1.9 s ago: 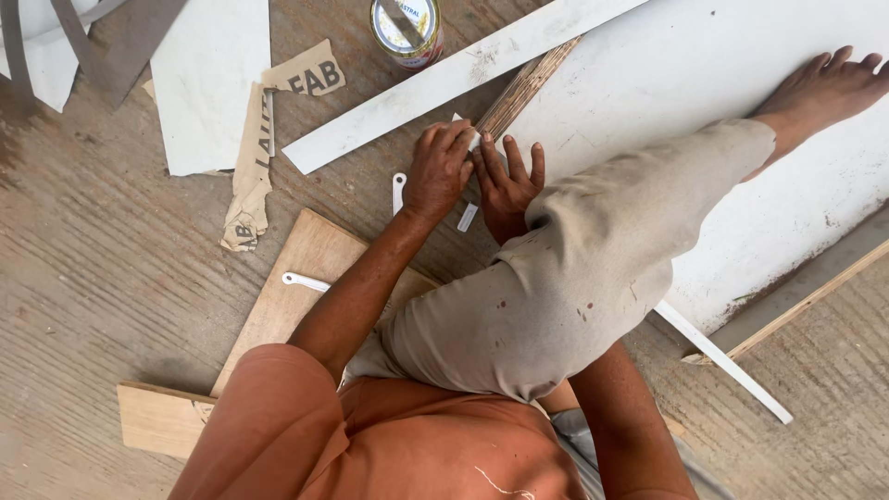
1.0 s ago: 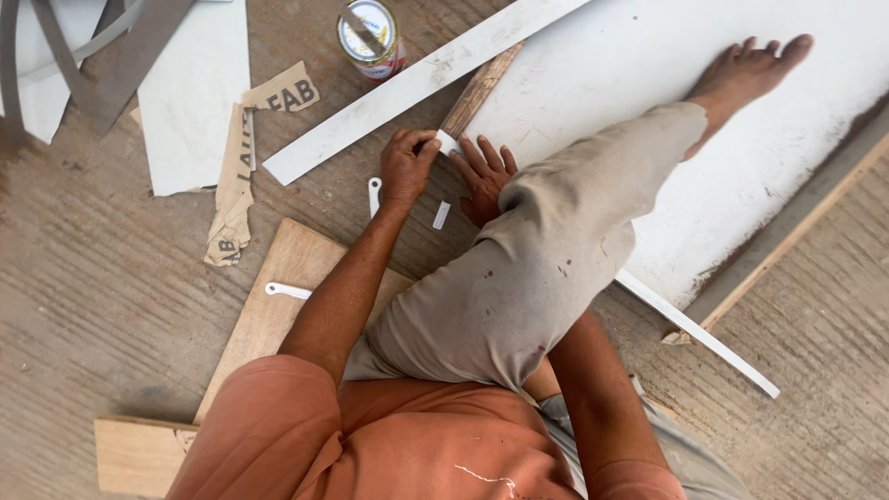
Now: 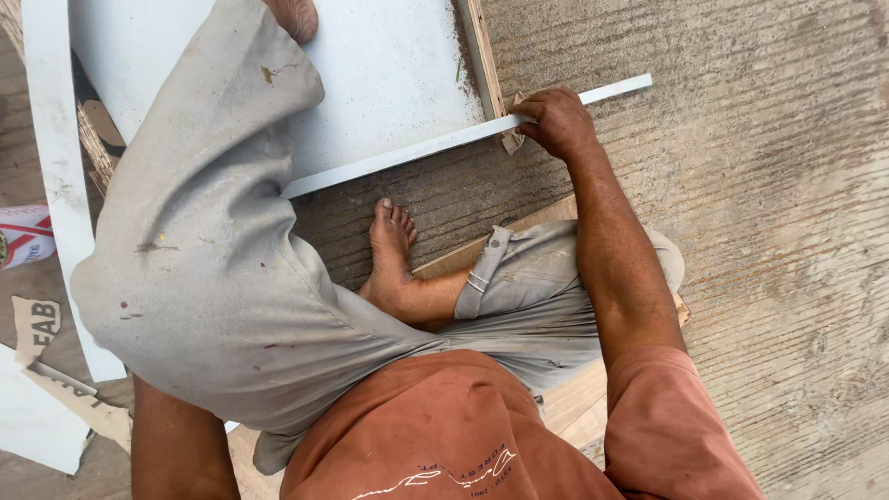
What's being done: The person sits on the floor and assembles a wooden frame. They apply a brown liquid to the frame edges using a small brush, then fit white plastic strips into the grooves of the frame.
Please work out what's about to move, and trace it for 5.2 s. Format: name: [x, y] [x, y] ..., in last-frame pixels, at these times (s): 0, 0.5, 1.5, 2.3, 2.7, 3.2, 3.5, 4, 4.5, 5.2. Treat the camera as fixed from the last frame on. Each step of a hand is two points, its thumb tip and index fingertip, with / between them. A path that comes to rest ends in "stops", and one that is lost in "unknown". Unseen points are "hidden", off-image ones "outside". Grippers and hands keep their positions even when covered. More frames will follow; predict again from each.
long white edging strip with grey back: [361, 168] [361, 162] [255, 218] [426, 177] [424, 175] [317, 187] [449, 145] [409, 199] [325, 173] [350, 179]
short white edging offcut with grey back: hidden hidden hidden [613, 120] [665, 133] [650, 129] stops
left hand: [176, 247]/[162, 237] [157, 254]/[144, 243] [507, 161]/[513, 145] [510, 184]/[520, 161] [510, 185]/[522, 164] [362, 200]/[363, 192] [239, 216]/[235, 207] [270, 225]/[270, 222] [262, 205]/[263, 197] [246, 201]/[245, 196]
right hand: [513, 128]/[506, 112] [513, 121]/[508, 108] [522, 135]/[520, 120] [526, 147]/[522, 134] [567, 122]/[573, 92] [543, 123]/[545, 115] [540, 115]/[544, 108] [560, 104]/[563, 83] [583, 64]/[592, 44] [547, 89]/[553, 92]

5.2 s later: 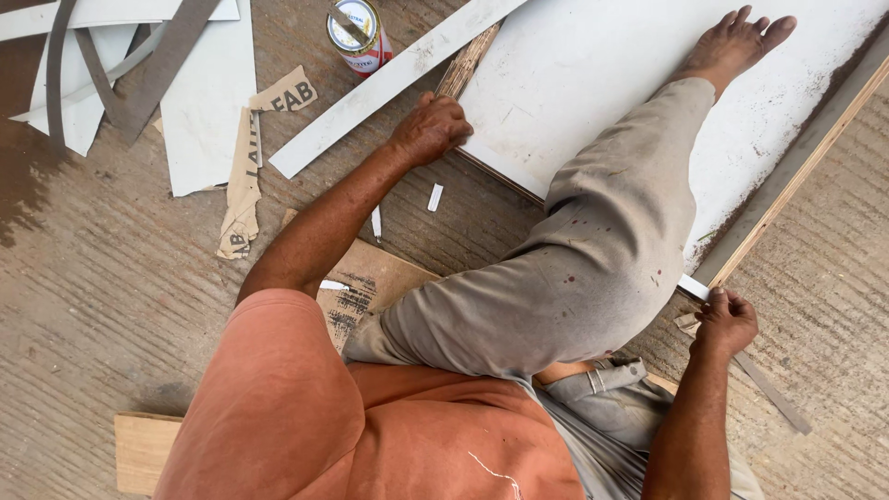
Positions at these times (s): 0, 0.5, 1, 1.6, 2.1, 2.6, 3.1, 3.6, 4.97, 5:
long white edging strip with grey back: [535, 199] [528, 193] [497, 179] [568, 234] [570, 235] [568, 234] [592, 235] [629, 299] [718, 389] [718, 389]
left hand: [468, 141]/[470, 138] [444, 153]/[451, 134] [432, 151]/[422, 146] [389, 148]/[397, 145] [392, 145]/[399, 145] [396, 146]/[403, 144] [422, 133]/[417, 128] [490, 208]/[502, 204] [521, 167]/[541, 140] [528, 172]/[548, 144]
right hand: [720, 286]/[722, 291] [706, 290]/[712, 292] [702, 302]/[725, 295] [669, 311]/[686, 302] [670, 312]/[681, 305] [673, 310]/[682, 304] [688, 302]/[689, 299] [744, 358]/[798, 355] [659, 425]/[717, 480] [667, 437]/[731, 499]

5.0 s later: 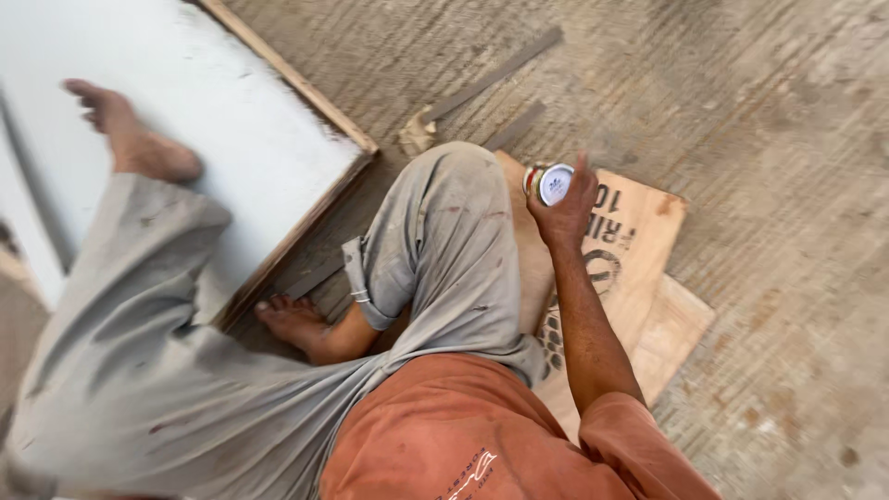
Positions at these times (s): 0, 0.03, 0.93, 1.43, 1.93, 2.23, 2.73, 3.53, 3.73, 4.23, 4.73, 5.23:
short white edging offcut with grey back: [493, 75] [493, 75] [493, 75] [493, 75] [493, 75] [493, 75] [493, 75] [493, 75] [493, 75] [511, 85] [483, 136] [499, 113]
small tin of brown glue: [549, 185] [560, 179] [409, 264] [429, 294] [442, 292] [462, 298] [456, 260] [509, 180] [517, 186] [506, 186] [512, 180] [504, 176]
round white tin lid: [557, 185] [568, 179] [404, 255] [417, 291] [409, 292] [408, 294] [403, 248] [364, 90] [399, 98] [415, 76] stops
left hand: [185, 330]/[161, 308] [188, 327]/[161, 305] [375, 253]/[395, 243] [431, 310]/[414, 269] [410, 315]/[413, 268] [389, 309]/[419, 261] [417, 285]/[404, 215] [399, 106]/[354, 67] [390, 103]/[368, 57] [464, 123]/[465, 117] [460, 186]/[454, 181] [431, 162]/[426, 159]
right hand: [529, 186]/[584, 145] [539, 182]/[601, 139] [389, 302]/[419, 194] [439, 316]/[405, 248] [451, 324]/[425, 252] [463, 336]/[465, 240] [442, 296]/[489, 198] [485, 207]/[558, 141] [494, 211]/[566, 149] [482, 218]/[548, 147] [491, 210]/[551, 143] [477, 205]/[539, 134]

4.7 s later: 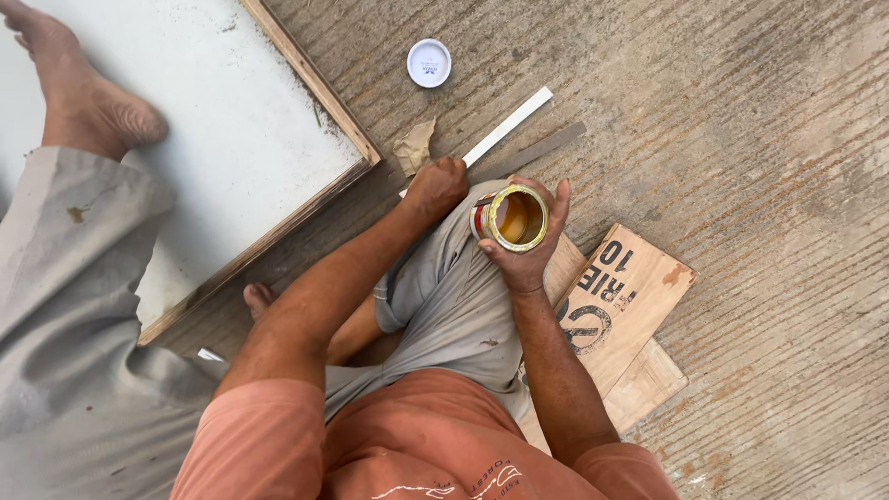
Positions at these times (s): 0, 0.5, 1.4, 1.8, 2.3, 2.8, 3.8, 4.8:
short white edging offcut with grey back: [493, 137] [517, 111] [517, 111] [517, 111] [517, 111] [517, 111] hidden hidden
small flat strip glue applicator: hidden [410, 201] [376, 194] [314, 223] [176, 288] outside hidden [159, 300]
small tin of brown glue: [513, 218] [505, 208] [496, 190] [540, 276] [542, 272] [430, 213] [168, 260] [175, 284]
left hand: [457, 183]/[451, 175] [428, 161]/[424, 154] [348, 173]/[345, 175] [495, 170]/[493, 164] [383, 126]/[383, 112] outside unknown
right hand: [482, 249]/[566, 183] [468, 234]/[555, 170] [464, 214]/[533, 147] [497, 300]/[573, 265] [497, 282]/[577, 244] [400, 254]/[468, 166] [204, 283]/[112, 224] [215, 295]/[119, 264]

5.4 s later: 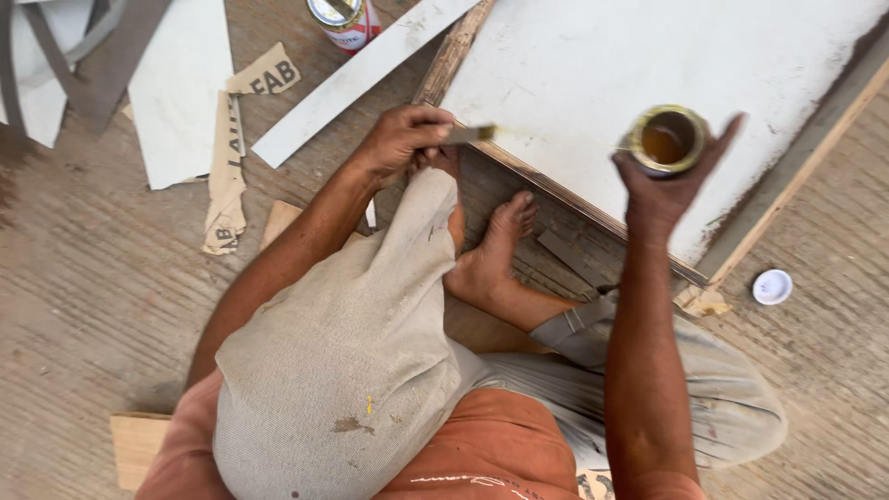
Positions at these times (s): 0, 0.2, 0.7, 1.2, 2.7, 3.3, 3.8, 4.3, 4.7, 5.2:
small flat strip glue applicator: [467, 135] [406, 113] [406, 111] [412, 124] [405, 112] [418, 111] [412, 110] [494, 160] [403, 114] [439, 134]
small tin of brown glue: [665, 142] [666, 174] [639, 190] [633, 194] [622, 195] [623, 196] [626, 198] [628, 203] [631, 208] [629, 211]
left hand: [443, 134]/[448, 127] [390, 120]/[393, 114] [395, 130]/[398, 119] [407, 141]/[406, 126] [396, 132]/[398, 115] [402, 122]/[405, 105] [408, 127]/[406, 113] [475, 172]/[483, 157] [397, 118]/[394, 104] [433, 146]/[430, 135]
right hand: [602, 159]/[729, 130] [616, 189]/[736, 163] [594, 203]/[694, 176] [590, 205]/[686, 176] [582, 206]/[673, 177] [581, 208]/[673, 177] [582, 208]/[677, 179] [582, 213]/[678, 185] [588, 218]/[680, 190] [583, 220]/[676, 193]

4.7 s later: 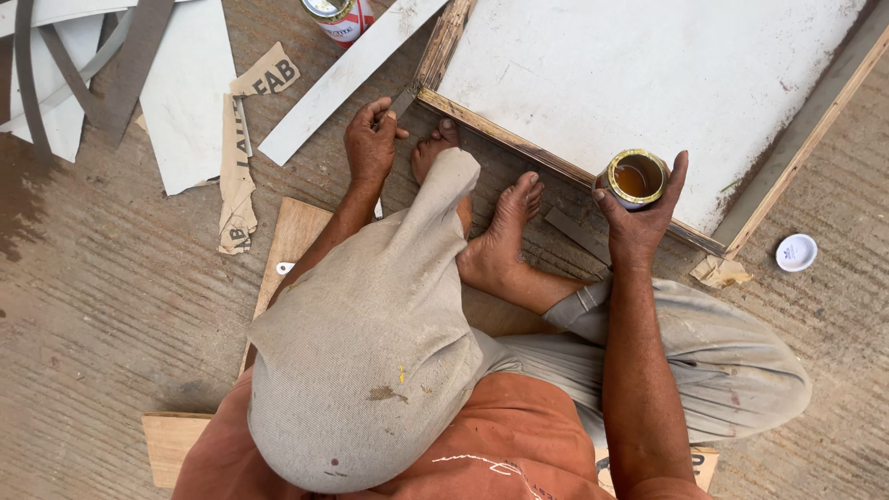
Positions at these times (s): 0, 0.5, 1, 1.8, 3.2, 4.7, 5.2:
small flat strip glue applicator: [400, 104] [438, 122] [422, 113] [477, 137] [479, 133] hidden hidden
small tin of brown glue: [635, 179] [633, 182] [632, 185] [629, 187] [627, 192] [589, 154] [602, 156]
left hand: [395, 109]/[391, 95] [433, 134]/[429, 124] [412, 116]/[411, 109] [467, 141]/[466, 133] [467, 146]/[464, 142] outside unknown
right hand: [591, 192]/[685, 157] [587, 195]/[681, 159] [586, 198]/[678, 163] [586, 201]/[675, 165] [584, 205]/[672, 169] [535, 181]/[655, 111] [534, 176]/[688, 128]

